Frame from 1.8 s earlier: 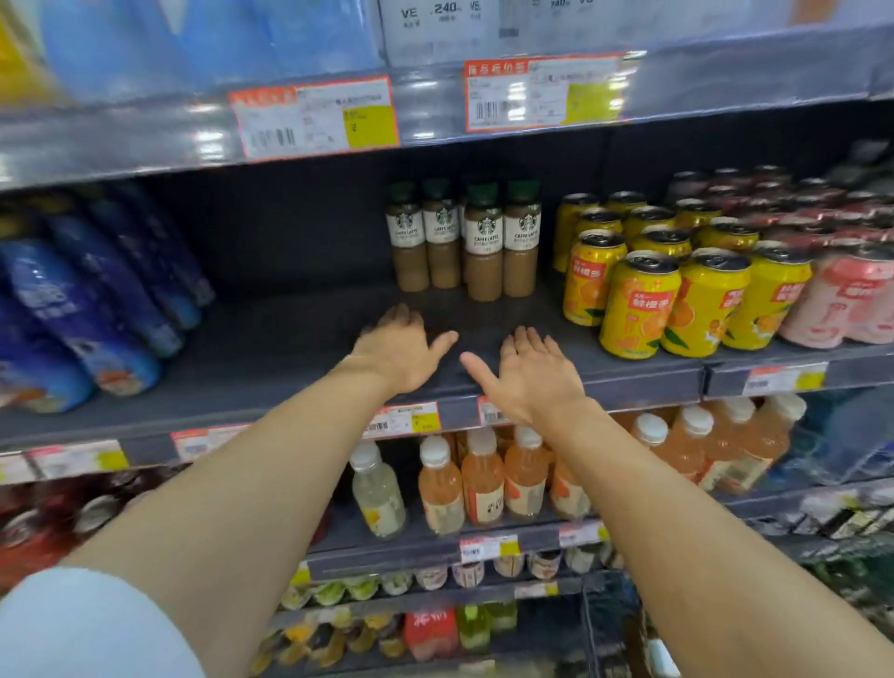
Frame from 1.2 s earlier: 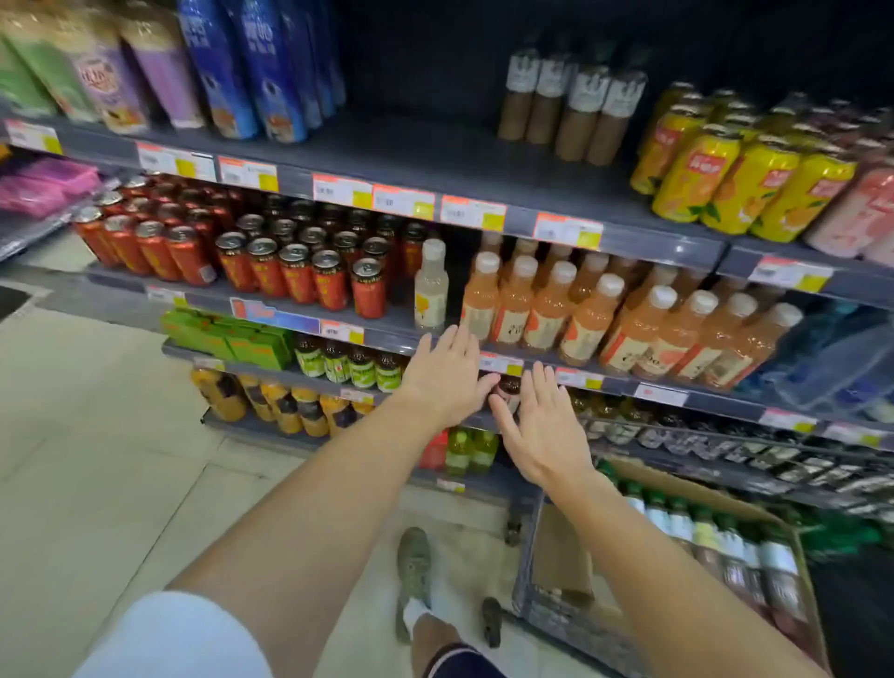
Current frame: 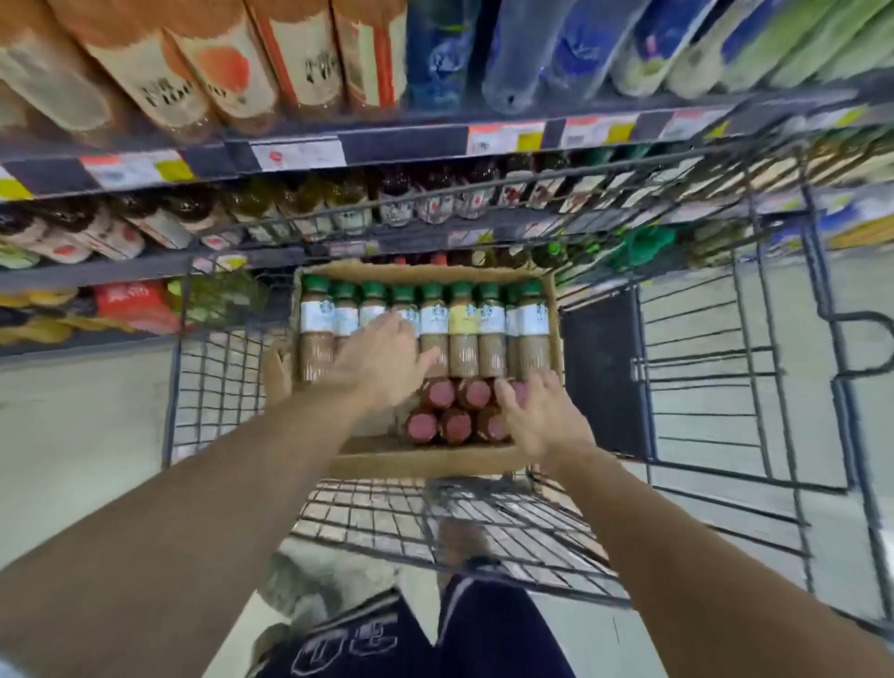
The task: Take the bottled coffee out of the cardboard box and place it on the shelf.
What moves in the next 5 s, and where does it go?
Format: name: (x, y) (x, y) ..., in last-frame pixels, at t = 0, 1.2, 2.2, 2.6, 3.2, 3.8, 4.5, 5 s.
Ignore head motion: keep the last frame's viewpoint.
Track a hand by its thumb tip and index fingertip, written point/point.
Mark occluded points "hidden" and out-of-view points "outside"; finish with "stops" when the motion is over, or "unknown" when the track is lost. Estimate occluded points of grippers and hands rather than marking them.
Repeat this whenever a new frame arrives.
Starbucks latte bottle with green cap: (532, 330) (515, 342) outside hidden hidden hidden hidden hidden
Starbucks latte bottle with green cap: (434, 328) (435, 334) outside hidden hidden hidden hidden hidden
left hand: (435, 346)/(400, 329) (447, 330)/(419, 298) outside unknown
right hand: (502, 382)/(523, 378) (495, 344)/(518, 326) outside unknown

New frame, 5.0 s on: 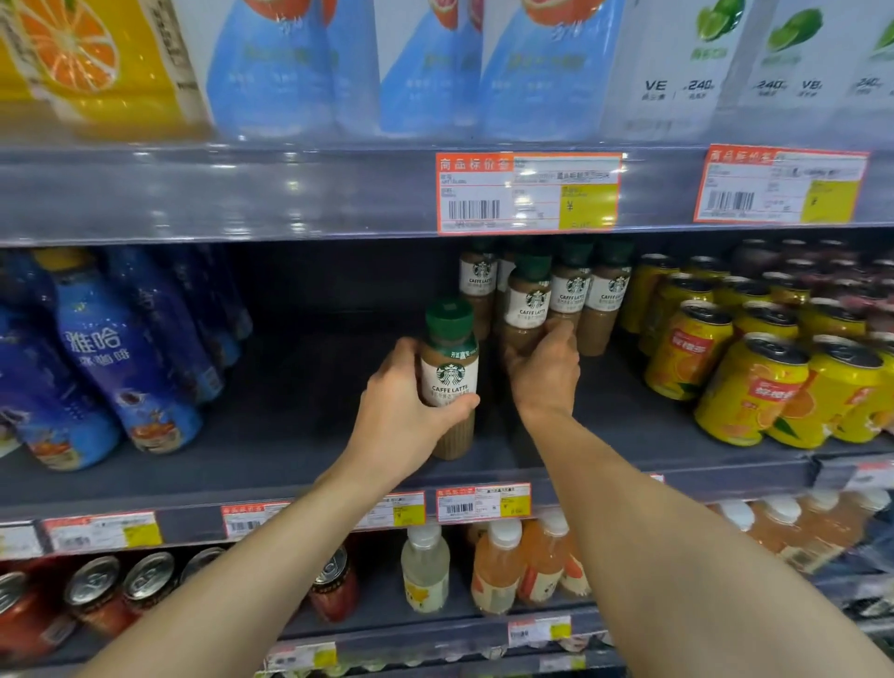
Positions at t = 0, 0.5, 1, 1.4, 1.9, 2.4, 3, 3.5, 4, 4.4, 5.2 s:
Starbucks latte bottle with green cap: (448, 379) (450, 378) (450, 379) (466, 355) (485, 316) (486, 305) stops
left hand: (476, 398)/(438, 359) (476, 398)/(438, 355) (477, 399)/(440, 358) (491, 371)/(452, 338) (508, 334)/(473, 303) (506, 323)/(483, 297) (506, 323)/(485, 297) (507, 387)/(463, 354) (548, 610)/(486, 524) outside outside
right hand: (507, 345)/(543, 331) (518, 333)/(545, 314) (506, 342)/(543, 338) (516, 419)/(551, 391) (513, 433)/(554, 390) (512, 432)/(552, 389) (512, 431)/(552, 391) (515, 432)/(553, 396) (555, 633)/(579, 534) outside outside

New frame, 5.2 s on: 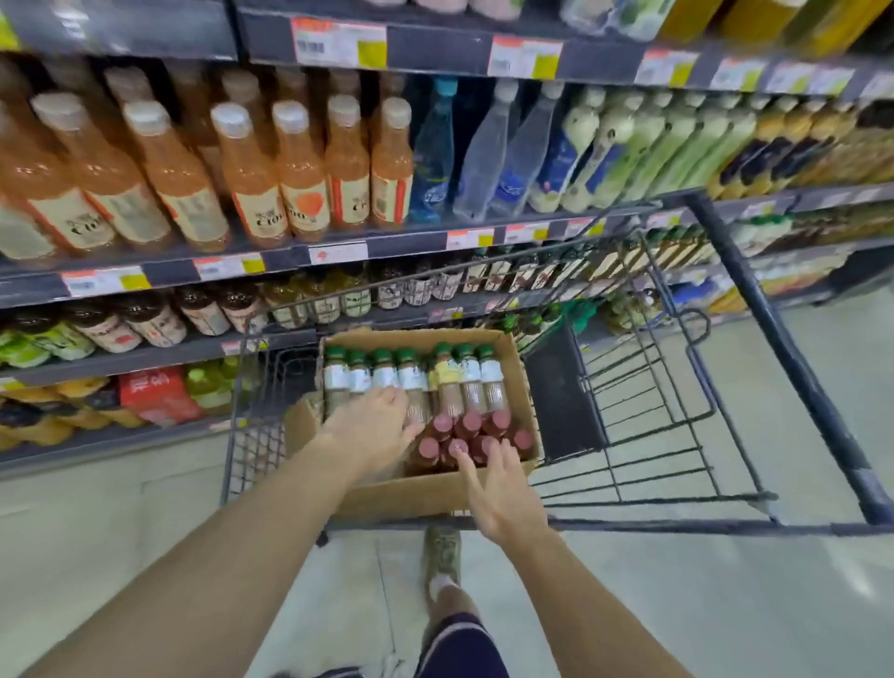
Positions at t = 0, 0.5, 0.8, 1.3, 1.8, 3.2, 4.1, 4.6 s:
Starbucks latte bottle with green cap: (493, 380) (493, 380) (493, 381) (492, 386) (484, 376) hidden outside outside
Starbucks latte bottle with green cap: (472, 379) (472, 379) (471, 381) (465, 384) (456, 381) hidden outside outside
left hand: (424, 419)/(402, 397) (480, 372)/(467, 364) (473, 366)/(457, 348) (473, 365)/(469, 358) (472, 377)/(438, 354) unknown
right hand: (464, 454)/(492, 440) (497, 370)/(504, 376) (483, 375)/(496, 362) (482, 379)/(488, 372) (476, 384)/(485, 356) unknown

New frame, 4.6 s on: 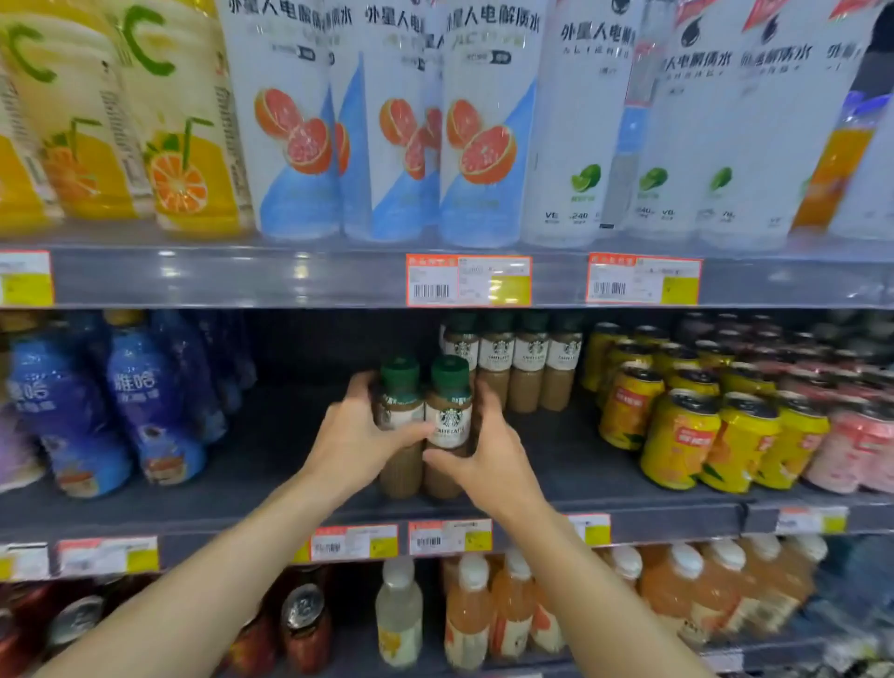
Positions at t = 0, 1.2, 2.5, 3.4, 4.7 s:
Starbucks latte bottle with green cap: (447, 425) (470, 422) (568, 375) stops
Starbucks latte bottle with green cap: (401, 426) (403, 425) (413, 420) (445, 419) (539, 375)
left hand: (432, 426)/(389, 372) (425, 457)/(401, 422) (426, 465)/(414, 428) (457, 467)/(443, 426) (561, 409)/(512, 380)
right hand: (422, 457)/(470, 378) (453, 463)/(482, 432) (544, 410)/(576, 394) (538, 470)/(577, 443) (541, 484)/(585, 467)

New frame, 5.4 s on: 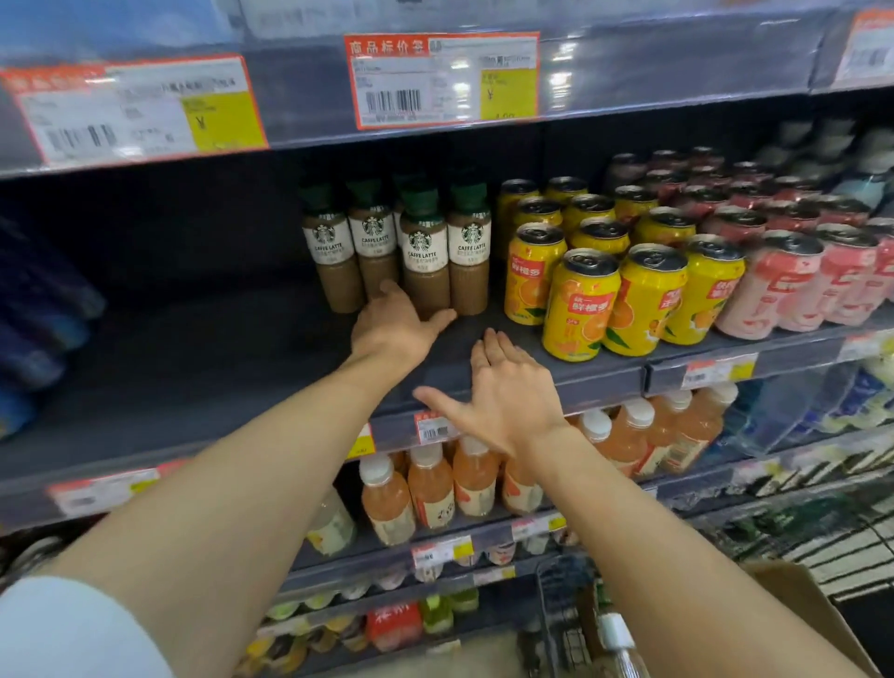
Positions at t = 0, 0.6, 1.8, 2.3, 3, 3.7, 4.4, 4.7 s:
Starbucks latte bottle with green cap: hidden hidden (695, 639) (695, 639) (699, 636) (705, 653) outside outside
Starbucks latte bottle with green cap: hidden hidden (665, 639) (665, 639) (655, 643) (671, 670) outside outside
left hand: (451, 310)/(392, 292) (419, 537)/(341, 481) outside outside/(692, 675) (679, 626)/(636, 596) (698, 661)/(643, 612) outside/(571, 614) outside
right hand: (423, 389)/(488, 341) (437, 562)/(475, 455) outside (764, 649)/(772, 652) (690, 628)/(702, 630) (695, 661)/(694, 616) outside/(667, 617) outside/(550, 644)

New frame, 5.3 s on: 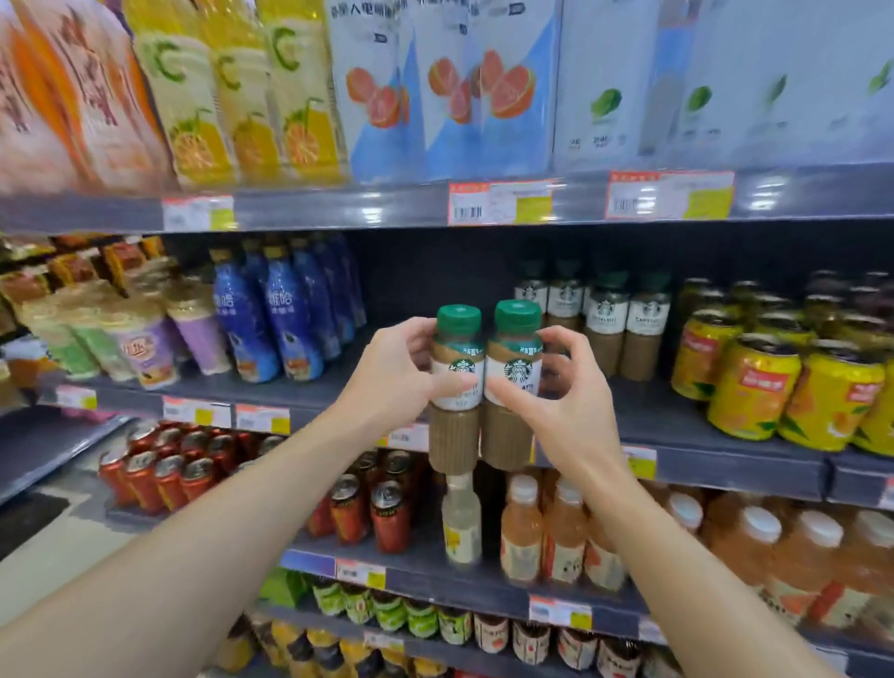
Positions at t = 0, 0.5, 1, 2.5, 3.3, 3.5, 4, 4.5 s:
Starbucks latte bottle with green cap: (513, 384) (511, 343) (502, 354) (564, 322) stops
Starbucks latte bottle with green cap: (455, 389) (467, 346) (459, 350) (462, 351) (503, 335) (517, 328) (525, 321) (527, 321)
left hand: (470, 386)/(460, 334) (484, 338)/(473, 301) (474, 349)/(463, 310) (477, 355)/(458, 334) (518, 341)/(496, 321) (531, 334)/(512, 319) (541, 326)/(523, 311) (542, 323)/(533, 311)
right hand: (492, 381)/(531, 332) (492, 336)/(532, 302) (482, 353)/(524, 324) (547, 348)/(579, 337) (530, 409)/(595, 410) (535, 412)/(596, 434) stops

